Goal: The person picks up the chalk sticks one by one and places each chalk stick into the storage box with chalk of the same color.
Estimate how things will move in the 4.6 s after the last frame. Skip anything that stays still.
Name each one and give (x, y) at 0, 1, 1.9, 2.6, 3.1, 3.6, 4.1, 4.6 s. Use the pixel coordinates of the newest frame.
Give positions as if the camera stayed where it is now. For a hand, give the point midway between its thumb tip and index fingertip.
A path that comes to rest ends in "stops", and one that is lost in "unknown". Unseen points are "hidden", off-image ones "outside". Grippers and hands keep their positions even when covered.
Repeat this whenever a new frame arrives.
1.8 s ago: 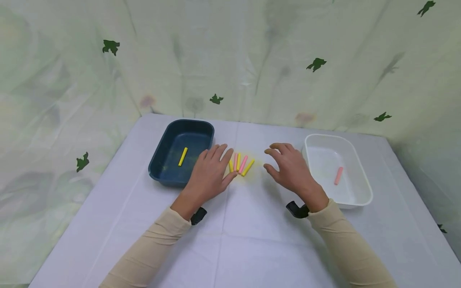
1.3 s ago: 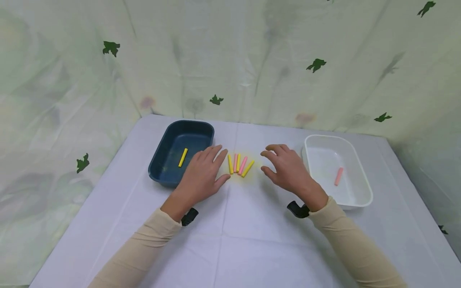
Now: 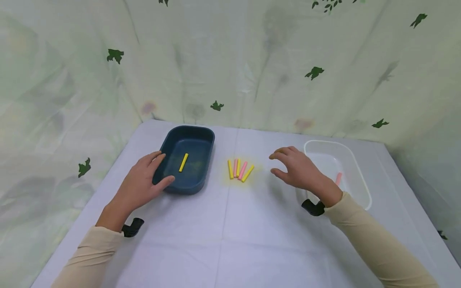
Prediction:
yellow chalk stick: (248, 174) (248, 174) (248, 174) (248, 173) (249, 172) (251, 163) (244, 148) (227, 140)
right hand: (265, 166) (254, 166) (243, 172) (242, 175) (242, 173) (243, 163) (236, 149) (221, 141)

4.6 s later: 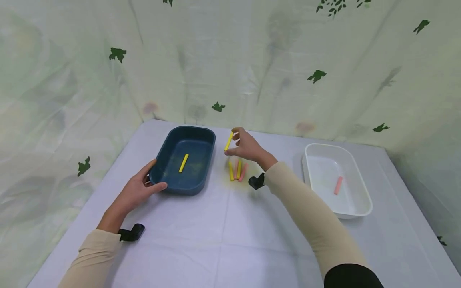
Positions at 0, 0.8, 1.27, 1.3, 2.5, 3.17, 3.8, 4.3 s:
yellow chalk stick: (229, 142) (210, 138) (198, 142) (198, 143) (207, 153) (208, 154) (186, 161) (186, 161)
right hand: (222, 142) (203, 138) (192, 142) (191, 143) (200, 153) (200, 154) (202, 153) (209, 161)

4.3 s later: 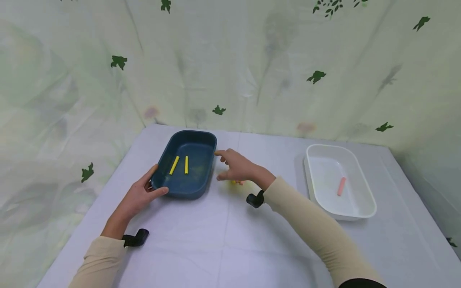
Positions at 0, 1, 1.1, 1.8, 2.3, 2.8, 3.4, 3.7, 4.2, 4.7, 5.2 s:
right hand: (209, 164) (234, 174) (233, 174) (233, 168) (231, 167) (232, 169) (233, 173) (232, 173) (232, 173) (232, 169) (233, 165)

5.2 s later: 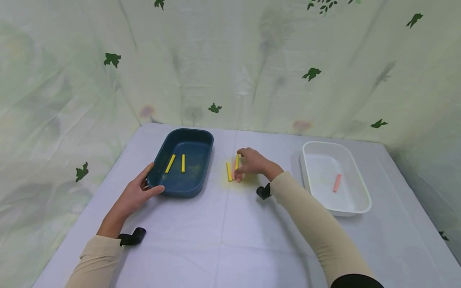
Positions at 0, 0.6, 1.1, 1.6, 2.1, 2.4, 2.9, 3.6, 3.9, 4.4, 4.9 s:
yellow chalk stick: (237, 162) (232, 156) (226, 151) (217, 152) (209, 154) (206, 156) (204, 157) (204, 159) (203, 160) (175, 167) (175, 167)
right hand: (229, 163) (224, 157) (217, 152) (209, 153) (201, 156) (198, 158) (198, 158) (197, 160) (197, 160) (197, 159) (201, 155)

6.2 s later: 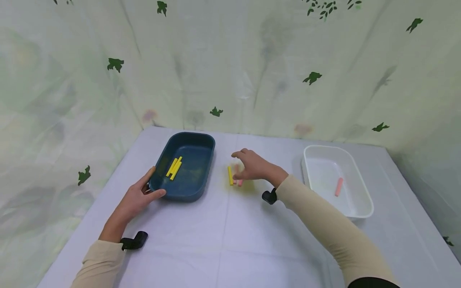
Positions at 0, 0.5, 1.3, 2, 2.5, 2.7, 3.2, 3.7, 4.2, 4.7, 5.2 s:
yellow chalk stick: (230, 176) (230, 176) (230, 176) (229, 176) (229, 174) (229, 171) (231, 167) (236, 168) (232, 164) (221, 161) (214, 155)
right hand: (226, 167) (224, 171) (224, 173) (222, 175) (222, 175) (223, 171) (225, 167) (229, 168) (225, 165) (214, 161) (208, 156)

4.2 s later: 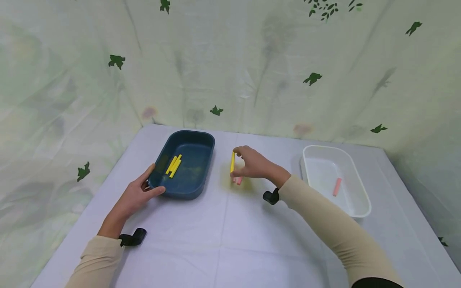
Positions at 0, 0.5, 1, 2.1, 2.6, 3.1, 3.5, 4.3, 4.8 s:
yellow chalk stick: (233, 162) (222, 159) (215, 154) (207, 156) (207, 157) (207, 158) (182, 161) stops
right hand: (225, 163) (214, 160) (208, 154) (200, 157) (200, 157) (200, 158) (202, 156) (212, 157) (227, 168)

